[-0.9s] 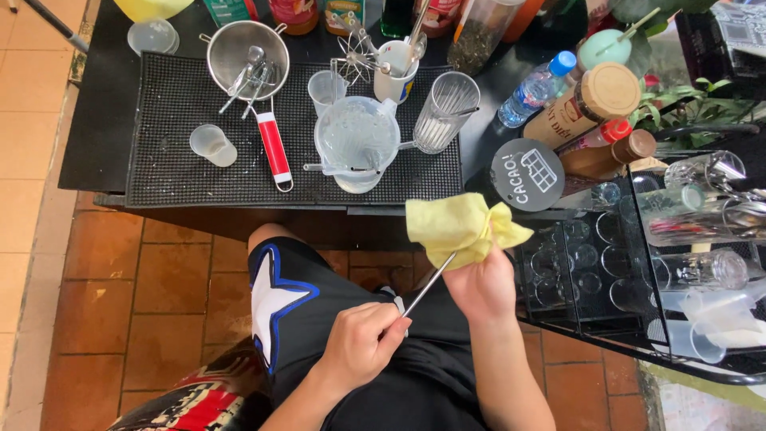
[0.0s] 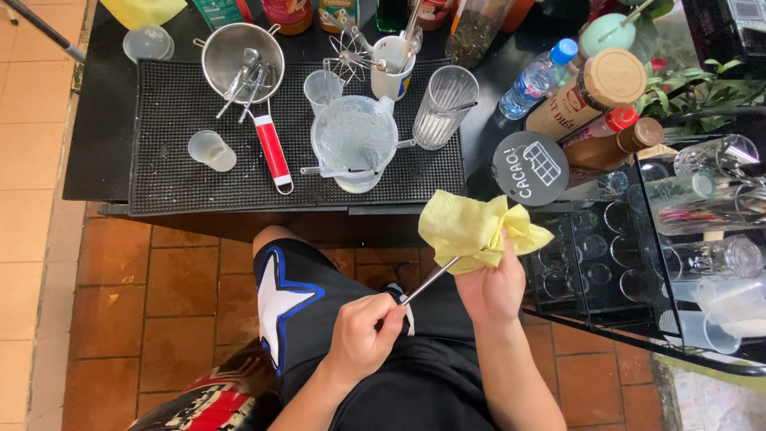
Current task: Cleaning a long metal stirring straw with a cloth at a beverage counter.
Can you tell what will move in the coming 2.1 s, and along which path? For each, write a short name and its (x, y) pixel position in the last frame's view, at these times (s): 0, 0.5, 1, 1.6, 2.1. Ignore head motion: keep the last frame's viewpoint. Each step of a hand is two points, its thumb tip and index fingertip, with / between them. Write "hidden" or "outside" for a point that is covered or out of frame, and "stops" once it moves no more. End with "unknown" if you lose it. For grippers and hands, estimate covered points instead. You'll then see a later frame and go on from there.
long bent metal straw: (449, 265) (445, 243) (447, 278) (461, 276) (460, 271)
yellow cleaning cloth: (476, 230) (406, 280) (472, 239) (509, 236) (434, 282)
left hand: (405, 308)/(388, 322) (393, 305)/(393, 305) (397, 314)/(381, 324) (392, 325)/(377, 336) (400, 321)/(383, 332)
right hand: (506, 229)/(479, 203) (403, 293)/(386, 275) (497, 245)/(474, 219) (534, 242)/(518, 207) (439, 294)/(434, 271)

